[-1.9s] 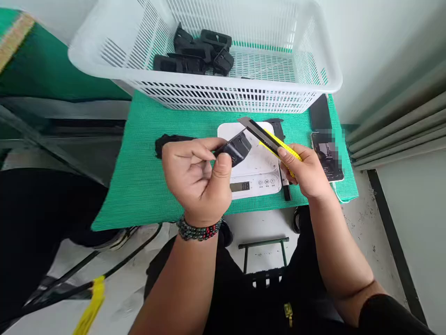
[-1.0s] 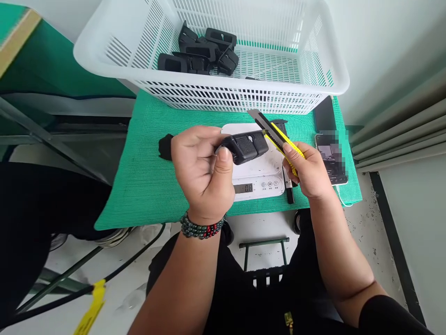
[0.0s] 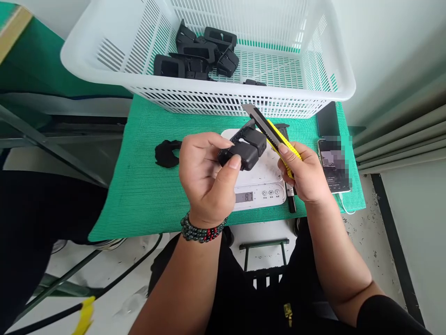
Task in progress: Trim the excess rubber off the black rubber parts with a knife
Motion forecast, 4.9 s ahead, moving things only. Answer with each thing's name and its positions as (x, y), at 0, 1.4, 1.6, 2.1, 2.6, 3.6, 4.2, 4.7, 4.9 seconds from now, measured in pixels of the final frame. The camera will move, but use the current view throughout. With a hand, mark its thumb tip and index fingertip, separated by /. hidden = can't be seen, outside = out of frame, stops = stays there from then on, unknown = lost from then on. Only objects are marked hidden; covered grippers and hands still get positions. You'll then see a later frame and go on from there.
black rubber part: (246, 146) (242, 148) (242, 148) (239, 147) (235, 150) (246, 196) (249, 202) (249, 201) (250, 197)
yellow utility knife: (276, 138) (274, 139) (275, 139) (277, 142) (277, 152) (284, 190) (287, 196) (286, 194) (294, 182)
left hand: (242, 159)/(233, 148) (240, 152)/(226, 145) (240, 149)/(227, 144) (236, 149)/(224, 144) (234, 152)/(221, 148) (242, 201)/(230, 193) (245, 209)/(232, 202) (246, 210)/(230, 202) (246, 206)/(231, 202)
right hand: (275, 142)/(283, 158) (277, 145)/(284, 162) (278, 146)/(285, 162) (279, 147)/(285, 162) (280, 161)/(288, 173) (291, 206)/(294, 207) (294, 214)/(297, 213) (293, 210)/(296, 208) (295, 197)/(303, 202)

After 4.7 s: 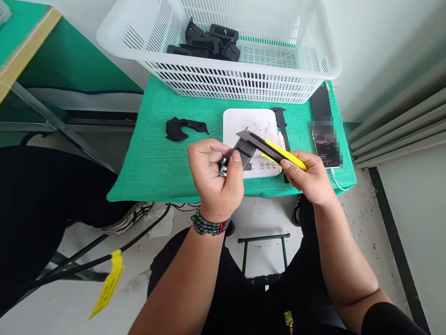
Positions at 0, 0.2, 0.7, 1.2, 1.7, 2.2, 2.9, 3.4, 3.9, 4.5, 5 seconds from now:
black rubber part: (242, 151) (243, 147) (238, 132) (233, 112) (235, 129) (247, 145) (249, 156) (239, 159) (238, 158) (236, 157) (234, 154)
yellow utility knife: (275, 152) (282, 143) (275, 129) (272, 119) (285, 140) (281, 155) (280, 151) (277, 156) (278, 155) (276, 152) (276, 150)
left hand: (239, 156)/(226, 151) (239, 153)/(227, 150) (234, 137)/(220, 133) (227, 113)/(214, 113) (230, 140)/(209, 124) (255, 161)/(235, 140) (245, 165)/(232, 150) (232, 170)/(225, 158) (237, 170)/(227, 163) (233, 167)/(216, 160) (231, 166)/(218, 159)
right hand: (280, 160)/(286, 170) (283, 151)/(293, 166) (278, 136)/(285, 151) (274, 123)/(283, 142) (290, 148)/(294, 162) (287, 164)/(288, 173) (285, 160)/(290, 171) (281, 166)/(285, 174) (283, 164)/(288, 172) (281, 160)/(290, 172) (280, 157)/(288, 170)

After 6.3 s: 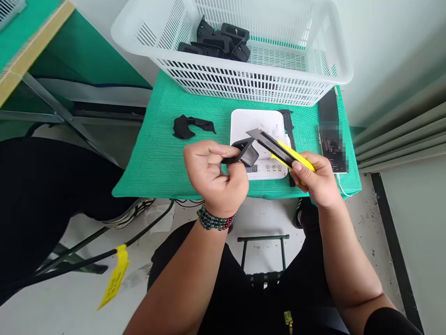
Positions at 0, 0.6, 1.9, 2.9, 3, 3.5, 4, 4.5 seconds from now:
black rubber part: (244, 154) (245, 151) (244, 160) (236, 158) (232, 152) (237, 151) (254, 152) (251, 152)
left hand: (235, 163)/(227, 156) (236, 160)/(232, 150) (235, 168)/(231, 163) (226, 152)/(218, 144) (227, 152)/(210, 137) (217, 135)/(215, 134) (254, 152)/(247, 141) (250, 160)/(241, 147)

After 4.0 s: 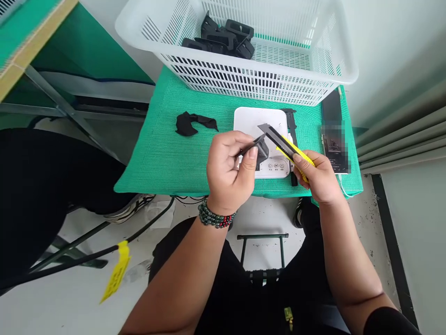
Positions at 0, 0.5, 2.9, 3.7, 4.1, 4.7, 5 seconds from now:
black rubber part: (257, 151) (254, 150) (217, 128) (259, 144) (255, 145) (253, 146) (267, 153)
yellow utility knife: (289, 149) (289, 149) (292, 147) (298, 142) (294, 146) (288, 151) (297, 146)
left hand: (258, 151)/(251, 139) (253, 159)/(245, 145) (235, 148)/(194, 108) (259, 153)/(261, 153) (248, 152)/(251, 147) (256, 152)/(255, 149) (274, 172)/(274, 165)
right hand: (292, 154)/(301, 171) (290, 153)/(301, 170) (291, 157)/(298, 167) (300, 153)/(307, 169) (292, 153)/(304, 170) (295, 164)/(302, 177) (296, 154)/(307, 172)

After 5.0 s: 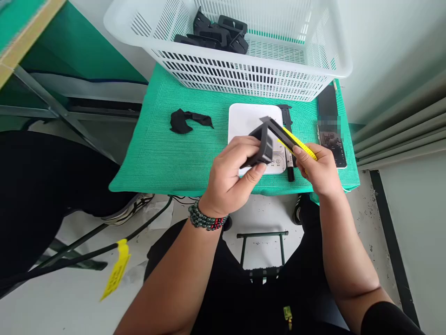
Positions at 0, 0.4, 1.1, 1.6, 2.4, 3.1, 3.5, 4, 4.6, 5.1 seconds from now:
black rubber part: (260, 146) (253, 155) (267, 161) (265, 144) (245, 105) (241, 103) (239, 108) (241, 110) (248, 126) (238, 138)
yellow utility knife: (291, 140) (282, 145) (291, 144) (283, 127) (270, 105) (270, 105) (269, 108) (272, 108) (271, 129) (267, 133)
left hand: (267, 166)/(268, 159) (239, 161)/(238, 164) (262, 168)/(264, 167) (264, 147)/(261, 157) (245, 101)/(249, 110) (240, 101)/(244, 111) (237, 105)/(241, 114) (238, 109)/(243, 117) (244, 132)/(249, 133) (236, 132)/(235, 145)
right hand: (290, 147)/(302, 166) (286, 152)/(296, 170) (295, 155)/(295, 164) (286, 140)/(288, 152) (275, 113)/(286, 135) (272, 110)/(284, 133) (272, 114)/(284, 137) (274, 114)/(287, 137) (271, 135)/(283, 152) (270, 146)/(282, 160)

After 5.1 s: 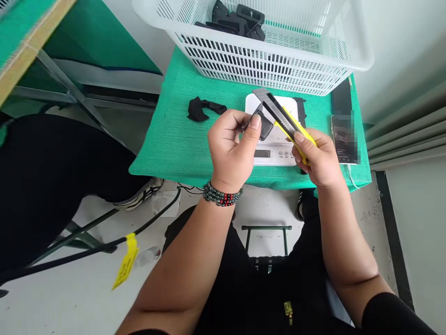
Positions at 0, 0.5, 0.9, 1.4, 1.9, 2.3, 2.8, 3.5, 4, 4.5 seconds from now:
black rubber part: (261, 124) (255, 122) (266, 121) (260, 120) (263, 120) (253, 116) (254, 117) (256, 119) (256, 124) (255, 127)
yellow utility knife: (289, 121) (287, 128) (294, 126) (292, 121) (293, 120) (288, 128) (290, 128) (293, 127) (294, 129) (294, 132)
left hand: (262, 117)/(255, 132) (253, 118)/(252, 119) (265, 134)/(266, 127) (260, 128)/(250, 139) (261, 123)/(262, 133) (252, 119)/(249, 137) (256, 118)/(251, 137) (256, 119)/(252, 137) (255, 122)/(248, 142) (254, 124)/(246, 145)
right hand: (294, 132)/(299, 149) (294, 138)/(297, 153) (295, 132)/(304, 152) (297, 129)/(297, 145) (299, 134)/(298, 148) (289, 138)/(301, 158) (289, 133)/(303, 154) stops

